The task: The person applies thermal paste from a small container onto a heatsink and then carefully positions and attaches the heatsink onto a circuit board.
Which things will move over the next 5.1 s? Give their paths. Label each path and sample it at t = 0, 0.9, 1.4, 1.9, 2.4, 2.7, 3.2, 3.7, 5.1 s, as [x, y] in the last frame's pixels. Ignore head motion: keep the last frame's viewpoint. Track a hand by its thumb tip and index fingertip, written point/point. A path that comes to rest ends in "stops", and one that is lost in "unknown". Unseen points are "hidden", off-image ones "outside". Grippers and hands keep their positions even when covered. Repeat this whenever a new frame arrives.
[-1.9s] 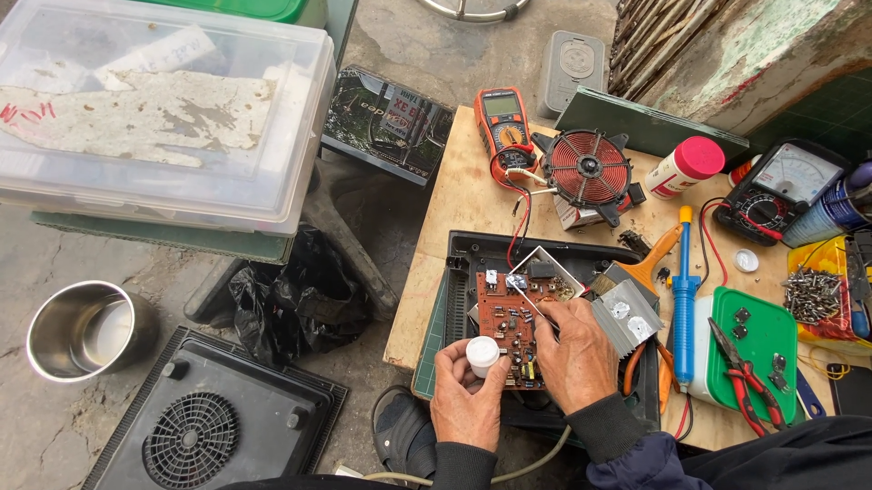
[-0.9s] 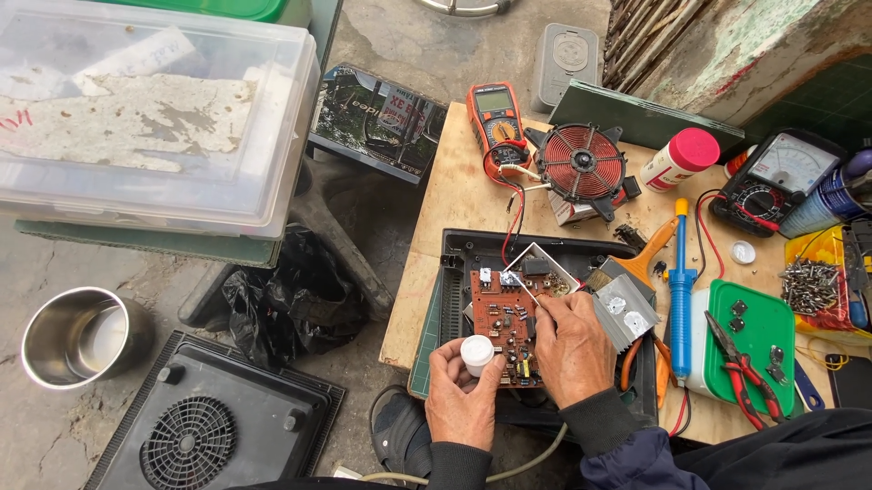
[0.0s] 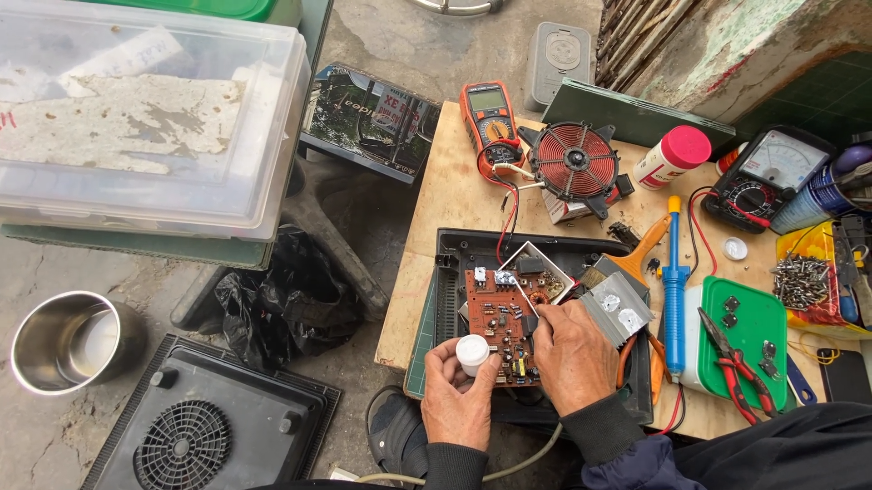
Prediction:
thin white wire applicator: [527, 299] [561, 298] [514, 300] [510, 300] [507, 298] [513, 294] [514, 300] [511, 304] [503, 310]
right hand: [542, 323]/[541, 307] [565, 323]/[567, 333] [524, 315]/[526, 325] [517, 309]/[520, 322] [516, 305]/[520, 316] [521, 305]/[524, 314] [523, 310]/[528, 320] [517, 317]/[524, 326] [511, 324]/[519, 334]

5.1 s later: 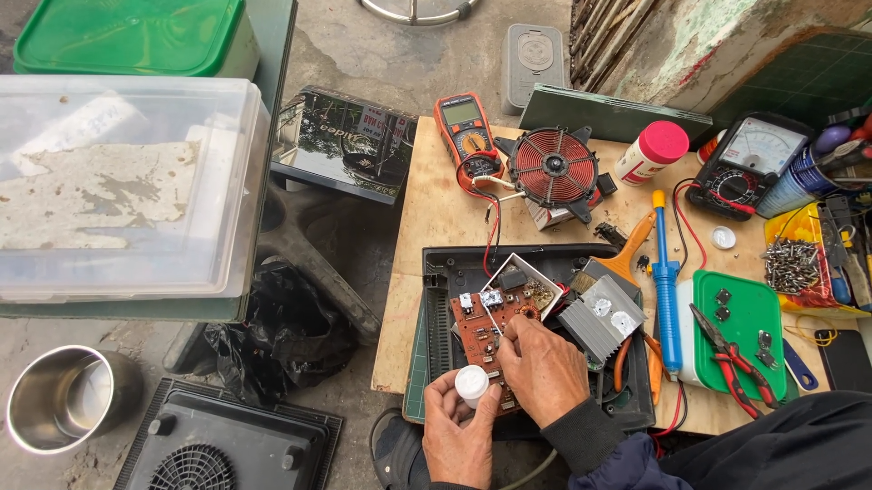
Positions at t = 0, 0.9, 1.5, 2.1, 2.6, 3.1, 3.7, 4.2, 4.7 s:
small white thermal paste jar: [471, 385] [472, 385] [471, 385] [458, 383] [483, 368] [620, 328] [617, 320] [643, 302] [766, 343]
small white jar lid: [723, 238] [723, 238] [723, 238] [723, 238] [723, 238] [723, 238] [748, 225] [771, 213] [808, 326]
thin white wire applicator: [496, 324] [507, 311] [505, 315] [588, 309] outside [751, 277] [754, 298] stops
left hand: [499, 387]/[464, 377] [498, 388]/[465, 379] [497, 388]/[463, 377] [485, 384]/[449, 373] [517, 373]/[483, 349] [645, 341]/[612, 311] [643, 330]/[608, 302] [665, 312]/[636, 287] [799, 370]/[752, 296]
right hand: [503, 340]/[512, 350] [512, 323]/[518, 332] [509, 328]/[516, 334] [595, 332]/[588, 347] outside [746, 283]/[749, 298] [711, 228]/[731, 236] [761, 216]/[774, 224] [817, 345]/[804, 320]

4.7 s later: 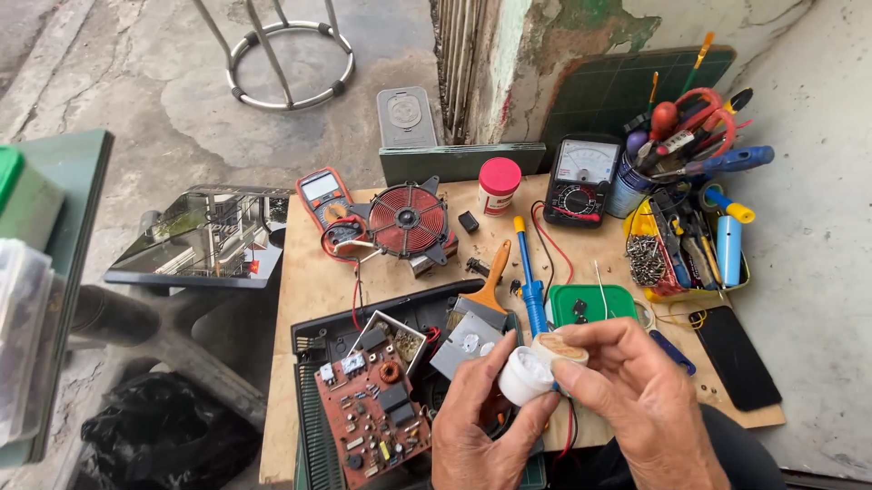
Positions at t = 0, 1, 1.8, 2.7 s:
small white thermal paste jar: [525, 376] [519, 423] [542, 425] [598, 394]
small white jar lid: [560, 350] [536, 412] [561, 418] [617, 387]
left hand: [553, 397]/[510, 332] [520, 454]/[516, 408] [547, 459]/[535, 404] [608, 418]/[577, 365]
right hand: [563, 369]/[563, 343] [555, 436]/[528, 384] [543, 404]/[555, 436] [596, 359]/[617, 414]

